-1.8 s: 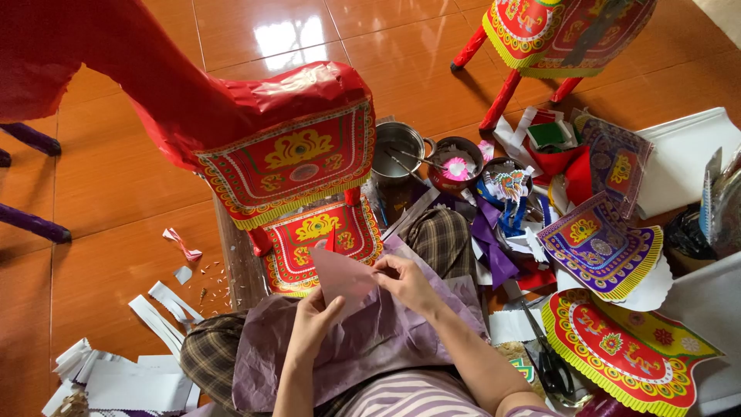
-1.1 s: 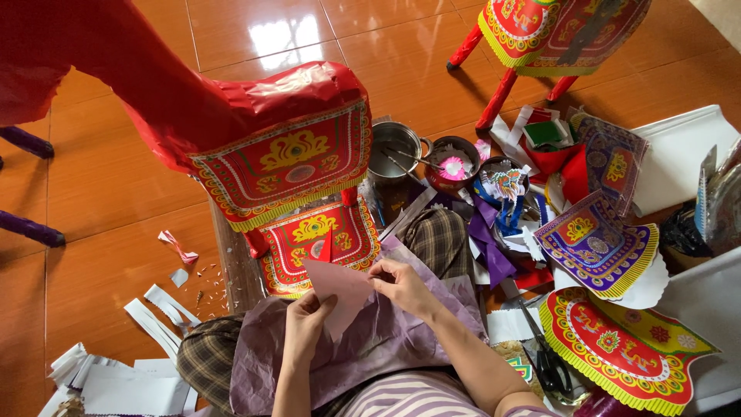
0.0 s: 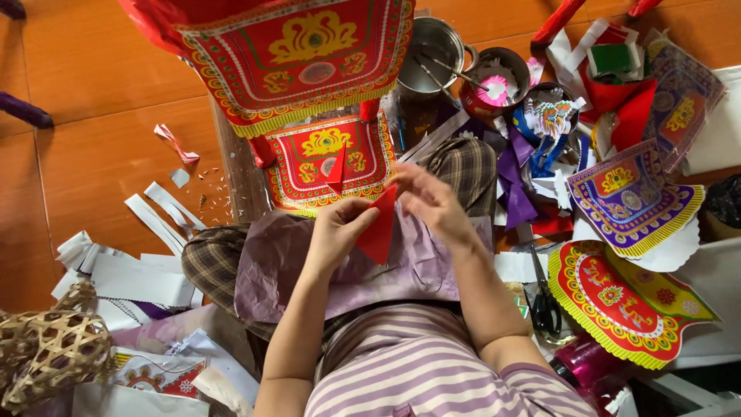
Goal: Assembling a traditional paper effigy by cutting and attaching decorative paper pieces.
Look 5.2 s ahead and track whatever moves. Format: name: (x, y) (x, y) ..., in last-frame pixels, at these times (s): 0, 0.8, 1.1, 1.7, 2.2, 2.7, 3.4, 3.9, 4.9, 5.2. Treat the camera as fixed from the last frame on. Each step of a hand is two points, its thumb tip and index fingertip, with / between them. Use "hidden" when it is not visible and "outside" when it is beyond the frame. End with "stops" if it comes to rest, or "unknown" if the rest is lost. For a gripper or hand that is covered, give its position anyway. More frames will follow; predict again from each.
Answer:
red paper piece folded into a cone: (377, 229) (382, 233) (382, 235) (384, 232) (372, 208) (371, 210) (384, 237) (379, 239) (387, 228) (389, 225)
left hand: (379, 214)/(378, 208) (381, 209)/(382, 206) (380, 207)/(382, 203) (386, 212)/(384, 211) (367, 189)/(365, 189) (366, 189)/(362, 185) (388, 212)/(388, 213) (379, 213)/(381, 213) (375, 224)/(378, 223) (369, 224)/(374, 224)
right hand: (401, 198)/(392, 179) (382, 190)/(385, 193) (383, 187)/(384, 190) (382, 190)/(380, 191) (373, 209)/(374, 210) (374, 211)/(376, 211) (383, 200)/(385, 200) (377, 211)/(379, 201) (382, 203)/(384, 202) (385, 198)/(386, 196)

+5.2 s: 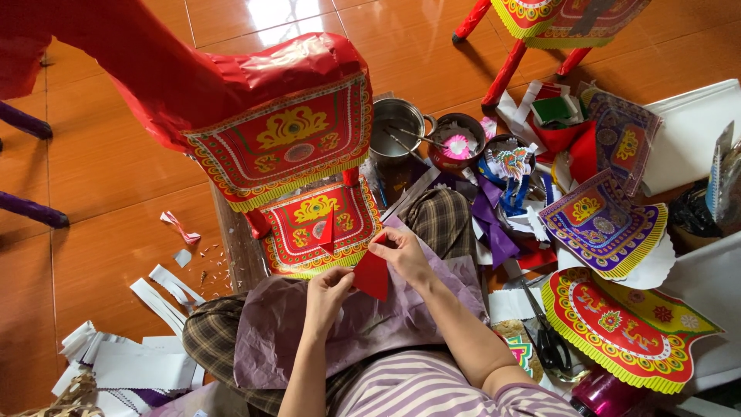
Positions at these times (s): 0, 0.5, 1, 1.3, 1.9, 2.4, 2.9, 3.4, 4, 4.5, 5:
red paper piece folded into a cone: (372, 275) (370, 271) (365, 269) (362, 269) (342, 285) (344, 288) (351, 291) (352, 285) (356, 288) (358, 288) (351, 278)
left hand: (354, 276)/(358, 276) (349, 276)/(355, 275) (342, 275)/(346, 272) (336, 269)/(343, 265) (332, 284)/(338, 275) (334, 307)/(339, 274) (356, 292)/(361, 301) (355, 285)/(366, 280) (356, 280)/(369, 282) (358, 278)/(370, 286) (351, 272)/(360, 289)
right hand: (363, 250)/(364, 248) (365, 244)/(367, 243) (366, 244)/(368, 243) (367, 243)/(370, 243) (368, 263)/(363, 261) (372, 269)/(367, 272) (364, 275)/(344, 262) (351, 260)/(350, 258) (357, 248)/(355, 249) (357, 250)/(358, 251) (378, 231)/(379, 234)

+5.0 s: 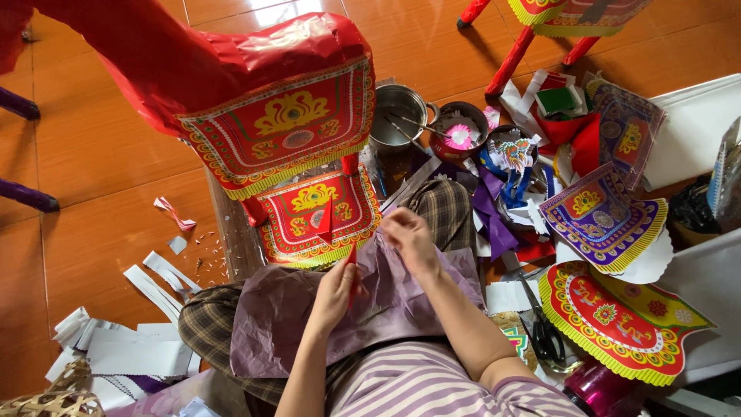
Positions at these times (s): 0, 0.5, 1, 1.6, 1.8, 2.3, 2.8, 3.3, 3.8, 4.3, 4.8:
red paper piece folded into a cone: (352, 269) (355, 275) (358, 284) (355, 278) (355, 280) (373, 261) (363, 269) (338, 254) (326, 255) (347, 267) (346, 276)
left hand: (352, 263)/(361, 280) (353, 261)/(357, 255) (357, 265)/(357, 264) (354, 264)/(356, 263) (352, 263)/(355, 263) (361, 274)/(363, 275) (361, 266)/(362, 267) (334, 261)/(328, 246) (329, 261)/(324, 251) (341, 272)/(337, 265) (323, 268)/(334, 278)
right hand: (381, 222)/(382, 225) (352, 255)/(356, 259) (352, 247)/(356, 255) (364, 237)/(360, 237) (348, 256)/(352, 257) (369, 229)/(372, 235) (355, 239)/(361, 245) (348, 282)/(342, 273) (353, 268)/(345, 258) (360, 256)/(353, 253) (360, 262)/(358, 265)

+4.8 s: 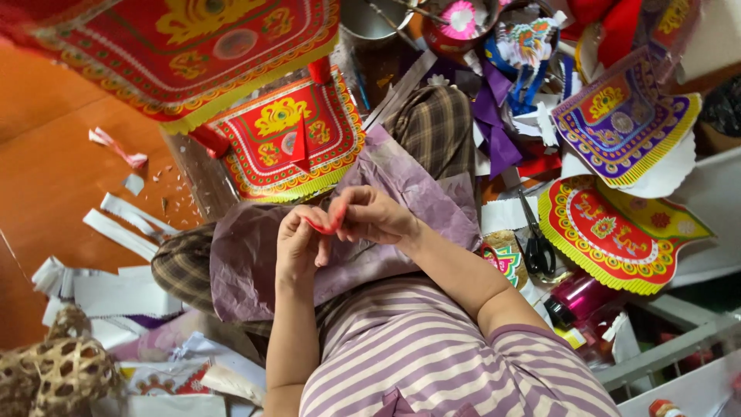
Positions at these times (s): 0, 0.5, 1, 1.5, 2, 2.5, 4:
red paper piece folded into a cone: (329, 222) (319, 229) (322, 203) (389, 172) (354, 205) (362, 199) (308, 193)
small cream stapler: hidden hidden hidden hidden hidden (465, 106) (345, 199)
left hand: (302, 216)/(316, 225) (334, 221)/(329, 212) (326, 224)/(322, 195) (343, 210)/(345, 211) (332, 227)/(336, 230) (333, 228)/(336, 229) (309, 198)/(310, 194)
right hand: (343, 207)/(341, 210) (342, 229)/(342, 221) (342, 231)/(335, 227) (371, 210)/(370, 197) (472, 181)/(480, 161) (465, 131)/(463, 115) (338, 199)/(339, 195)

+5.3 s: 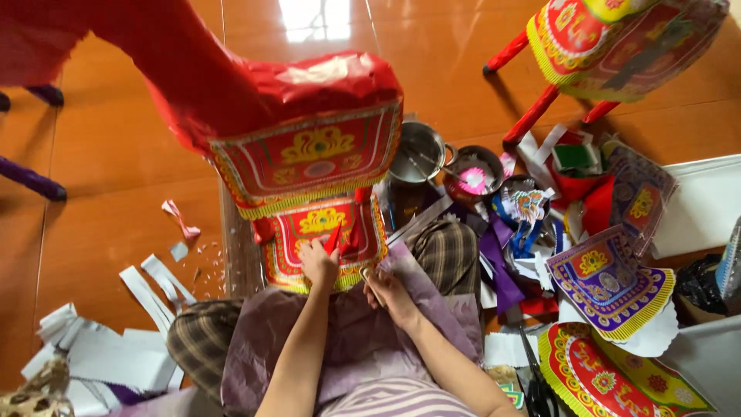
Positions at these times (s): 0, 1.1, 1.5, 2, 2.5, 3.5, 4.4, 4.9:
red paper cone: (332, 240) (368, 270) (363, 274) (362, 294) (361, 296) (366, 271) (350, 262) (362, 261)
small cream stapler: (372, 285) (393, 304) (392, 307) (396, 320) (393, 317) (381, 288) (386, 285) (377, 282)
left hand: (340, 250)/(322, 244) (350, 278)/(352, 276) (343, 280)/(343, 277) (344, 286)/(350, 291) (349, 289)/(354, 293) (356, 291)/(336, 247) (335, 274)/(337, 277) (345, 274)/(347, 270)
right hand: (368, 273)/(365, 289) (382, 273)/(377, 269) (382, 276)/(378, 268) (376, 286)/(373, 290) (372, 292)/(372, 292) (364, 300)/(357, 289) (389, 262)/(374, 264) (369, 293)/(371, 268)

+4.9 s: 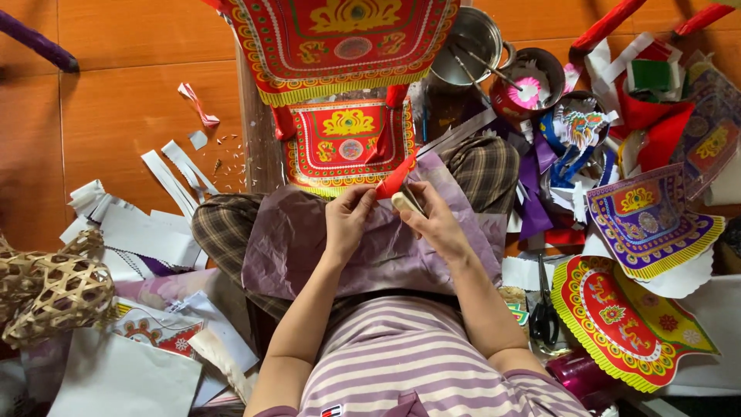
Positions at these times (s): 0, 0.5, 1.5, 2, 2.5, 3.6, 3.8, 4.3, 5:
red paper piece folded into a cone: (380, 144) (380, 144) (380, 144) (386, 158) (410, 166) (532, 144) stops
red paper cone: (395, 180) (415, 194) (379, 133) (386, 150) (409, 159) (529, 165) stops
small cream stapler: (408, 204) (398, 206) (482, 230) (516, 240) stops
black-handled scissors: (544, 308) (544, 308) (544, 308) (544, 308) (544, 308) (544, 308) (544, 308) (527, 288) (519, 332)
left hand: (375, 190)/(378, 187) (379, 212)/(391, 192) (378, 146)/(363, 145) (379, 156)/(377, 153) (403, 152)/(407, 156) (406, 203)/(403, 179) (403, 204)/(402, 178) (410, 202)/(408, 177) (410, 205)/(407, 178)
right hand: (398, 214)/(403, 188) (388, 211)/(392, 204) (529, 208)/(535, 199) (415, 176)/(413, 165) (403, 176)/(412, 134) (537, 202)/(557, 181) (572, 272)/(571, 265) (523, 295)/(539, 289) (503, 344)/(514, 339)

